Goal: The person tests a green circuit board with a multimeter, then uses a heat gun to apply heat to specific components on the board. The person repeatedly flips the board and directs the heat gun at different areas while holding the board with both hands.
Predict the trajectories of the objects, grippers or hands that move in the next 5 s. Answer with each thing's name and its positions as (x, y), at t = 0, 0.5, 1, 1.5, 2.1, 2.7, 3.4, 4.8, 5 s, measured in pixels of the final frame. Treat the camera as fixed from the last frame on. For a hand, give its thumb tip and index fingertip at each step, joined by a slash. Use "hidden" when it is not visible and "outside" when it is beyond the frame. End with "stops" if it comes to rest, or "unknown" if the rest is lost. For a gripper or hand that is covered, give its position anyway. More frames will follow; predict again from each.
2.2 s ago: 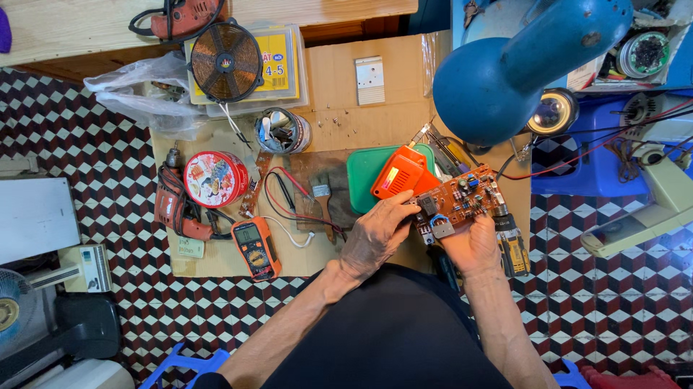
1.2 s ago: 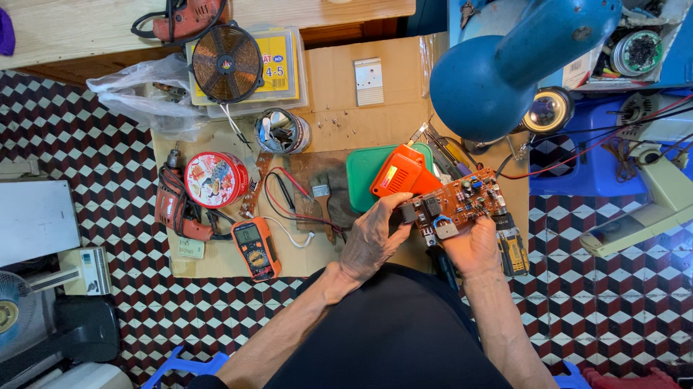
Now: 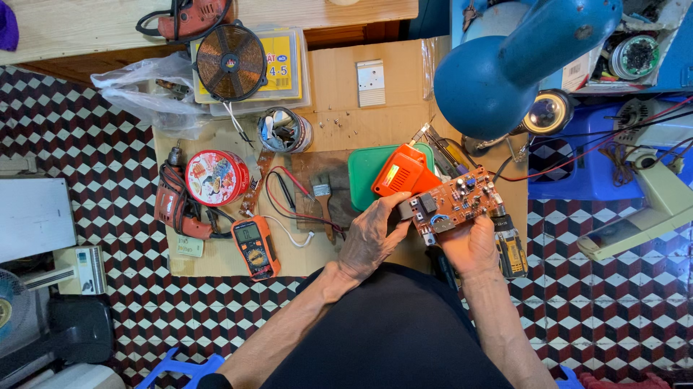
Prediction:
green and brown circuit board: (456, 202) (456, 203) (455, 202) (447, 192) (426, 183) (355, 178) (357, 178) (386, 173) (387, 174)
orange soldering heat gun: (402, 173) (402, 173) (402, 173) (402, 173) (402, 173) (391, 172) (421, 185) (431, 224) (432, 223)
left hand: (409, 224)/(405, 195) (411, 225)/(406, 195) (411, 226)/(410, 199) (408, 225)/(411, 208) (372, 189)/(391, 190) (339, 197)/(350, 188) (344, 199)/(350, 188) (370, 192)/(377, 188) (372, 192)/(380, 187)
right hand: (471, 197)/(457, 185) (474, 192)/(451, 181) (473, 195)/(454, 183) (467, 188)/(447, 182) (448, 182)/(440, 181) (410, 180)/(413, 169) (448, 206)/(462, 176) (417, 244)/(424, 227) (418, 243)/(424, 227)

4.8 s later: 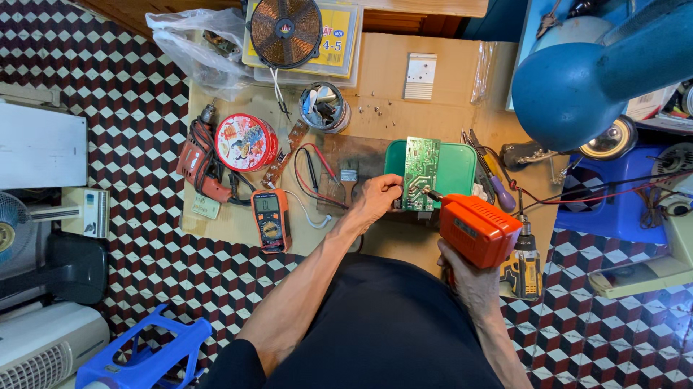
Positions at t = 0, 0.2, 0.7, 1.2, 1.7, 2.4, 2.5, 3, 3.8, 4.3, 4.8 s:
green and brown circuit board: (420, 174) (423, 175) (436, 177) (440, 179) (434, 180) (430, 182) (431, 182) (430, 183) (424, 177) stops
orange soldering heat gun: (479, 230) (481, 230) (501, 231) (487, 202) (483, 201) (482, 200) (481, 200) (482, 201) (489, 240) (485, 238) (484, 237)
left hand: (400, 189)/(407, 186) (404, 189)/(411, 186) (432, 199)/(429, 184) (435, 202)/(432, 189) (429, 194)/(429, 192) (427, 195)/(421, 199) (425, 196)/(419, 198) (422, 201)/(421, 201) (408, 194)/(407, 192) stops
right hand: (442, 249)/(451, 235) (445, 248)/(452, 234) (457, 241)/(497, 212) (436, 219)/(446, 202) (438, 211)/(455, 203) (434, 212)/(446, 206) (433, 212)/(445, 206) (438, 214)/(448, 206) (445, 262)/(443, 244) (444, 256)/(447, 250) (440, 260)/(436, 247)

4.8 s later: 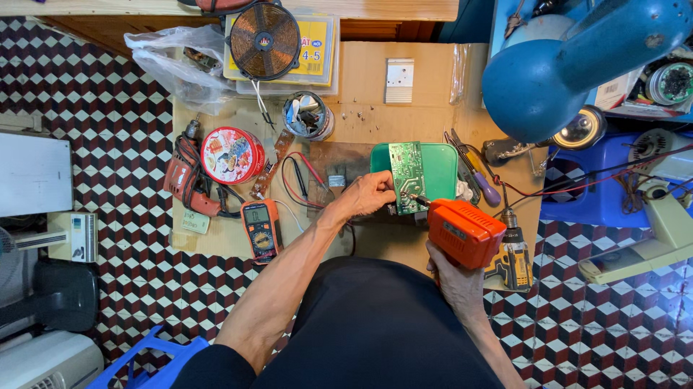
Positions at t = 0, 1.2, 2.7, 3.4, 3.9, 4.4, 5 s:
orange soldering heat gun: (466, 232) (470, 230) (473, 226) (474, 225) (536, 253) outside outside
left hand: (392, 195)/(390, 193) (391, 196)/(388, 194) (392, 195)/(389, 193) (393, 195)/(387, 193) (394, 193)/(392, 193) (386, 184)/(391, 182) (381, 184)/(386, 180)
right hand: (428, 258)/(422, 245) (431, 247)/(434, 240) (434, 244)/(435, 235) (436, 241)/(436, 233) (486, 254)/(484, 248) outside (690, 166)/(687, 169)

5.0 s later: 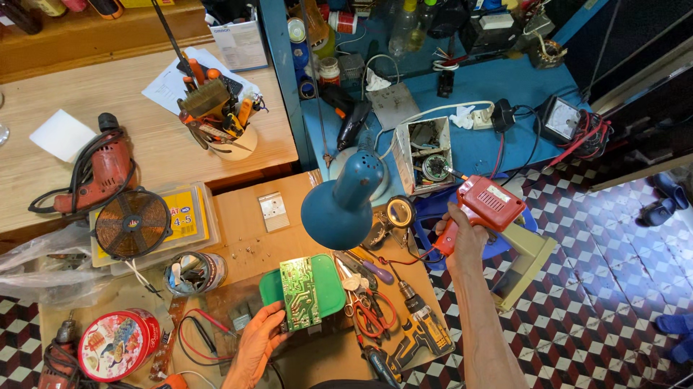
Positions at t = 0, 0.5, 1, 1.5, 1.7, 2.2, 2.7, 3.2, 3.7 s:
green and brown circuit board: (300, 293) (301, 294) (299, 293) (300, 294) (302, 294) (303, 292) (307, 284) (306, 268) (305, 267)
orange soldering heat gun: (489, 204) (493, 202) (480, 149) (471, 144) (468, 143) (475, 147) (510, 166) (405, 287) (374, 297)
left hand: (278, 313)/(285, 305) (279, 314)/(284, 307) (278, 313)/(281, 303) (279, 315)/(282, 305) (279, 316)/(283, 305) (280, 315)/(284, 304) (286, 314)/(286, 294) (294, 306)/(290, 284) (277, 295)/(291, 291)
right hand: (451, 206)/(454, 207) (453, 204)/(458, 203) (449, 167)/(453, 173) (447, 167)/(452, 175) (444, 166)/(448, 174) (445, 166)/(449, 173) (466, 178)/(473, 174) (374, 314)/(378, 298) (349, 325)/(350, 314)

